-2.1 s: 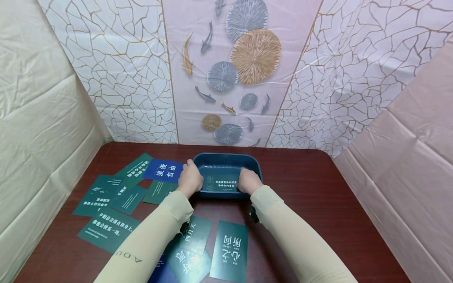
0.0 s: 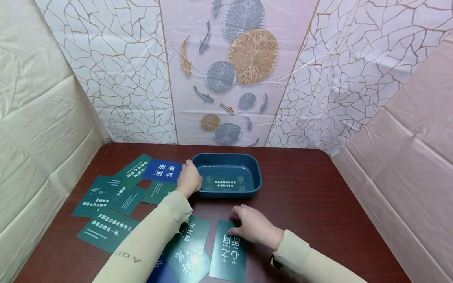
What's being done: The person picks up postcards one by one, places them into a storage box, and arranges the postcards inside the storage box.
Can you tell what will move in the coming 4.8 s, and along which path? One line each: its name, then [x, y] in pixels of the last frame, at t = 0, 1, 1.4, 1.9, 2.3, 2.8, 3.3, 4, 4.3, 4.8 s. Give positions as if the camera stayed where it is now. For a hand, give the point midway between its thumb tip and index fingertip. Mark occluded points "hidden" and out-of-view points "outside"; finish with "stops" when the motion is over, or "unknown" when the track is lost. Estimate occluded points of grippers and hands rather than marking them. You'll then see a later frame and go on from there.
green postcard reading 心之所向: [229, 250] [229, 250] [229, 251] [229, 251] [229, 251] [230, 251] [232, 249] [236, 237] [237, 226] [239, 208]
right hand: [234, 224] [235, 231] [235, 231] [236, 230] [236, 231] [237, 229] [239, 227] [245, 212] [247, 203] [254, 188]

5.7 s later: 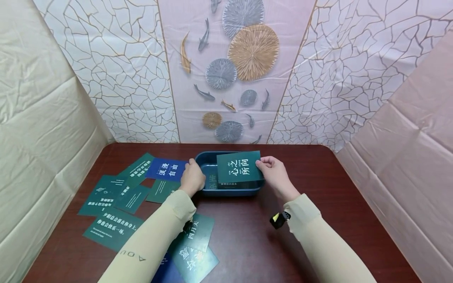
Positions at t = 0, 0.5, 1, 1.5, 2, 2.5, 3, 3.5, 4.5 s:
green postcard reading 心之所向: [239, 167] [229, 173] [228, 178] [227, 181] stops
left hand: [202, 166] [202, 166] [202, 166] [202, 166] [202, 166] [202, 166] [202, 166] [202, 165] [189, 205]
right hand: [260, 161] [249, 163] [247, 168] [248, 171] [247, 173] [246, 174] [245, 174] [252, 162] [264, 169]

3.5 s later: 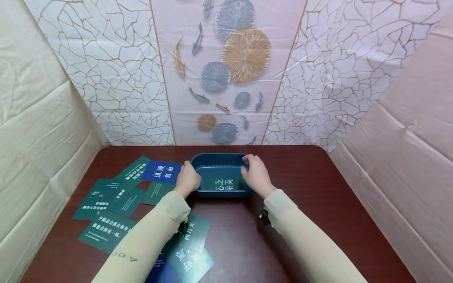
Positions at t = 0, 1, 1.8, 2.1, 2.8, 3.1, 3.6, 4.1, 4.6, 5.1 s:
green postcard reading 你是人间四月天: [191, 233] [191, 233] [185, 228] [185, 228] [183, 227] [183, 226] [181, 223] [187, 217] [203, 183] [213, 175]
left hand: [197, 167] [185, 206] [181, 219] [181, 219] [179, 219] [178, 220] [174, 211] [178, 204] [192, 176] [203, 168]
right hand: [247, 163] [259, 169] stops

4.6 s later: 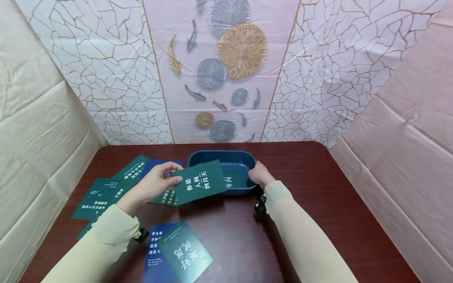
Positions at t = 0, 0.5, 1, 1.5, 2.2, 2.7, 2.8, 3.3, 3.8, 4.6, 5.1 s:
green postcard reading 你是人间四月天: [199, 182] [209, 173] [215, 172] [219, 175] [223, 181] stops
left hand: [189, 174] [200, 166] [209, 164] [212, 167] [215, 173] [216, 176] [216, 176] [216, 176] [217, 173] [206, 229] [193, 234]

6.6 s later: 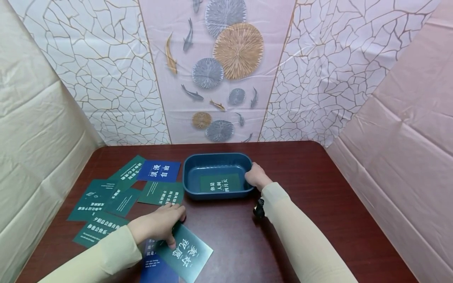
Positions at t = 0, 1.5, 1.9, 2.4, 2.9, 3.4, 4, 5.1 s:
green postcard reading 美好祝愿: [184, 251] [194, 238] [201, 225] [211, 191] [214, 168] [219, 173] [222, 178] [225, 184]
left hand: [185, 234] [192, 215] [196, 205] [200, 179] [205, 162] [212, 165] [214, 170] [215, 179]

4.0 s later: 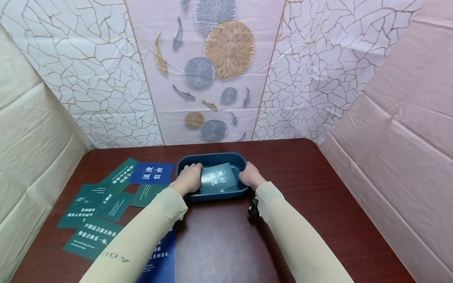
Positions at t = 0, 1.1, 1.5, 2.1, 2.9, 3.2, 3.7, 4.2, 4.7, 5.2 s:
left hand: [207, 171] [209, 180] [209, 180] [203, 175] [175, 209] [172, 225] [168, 235] stops

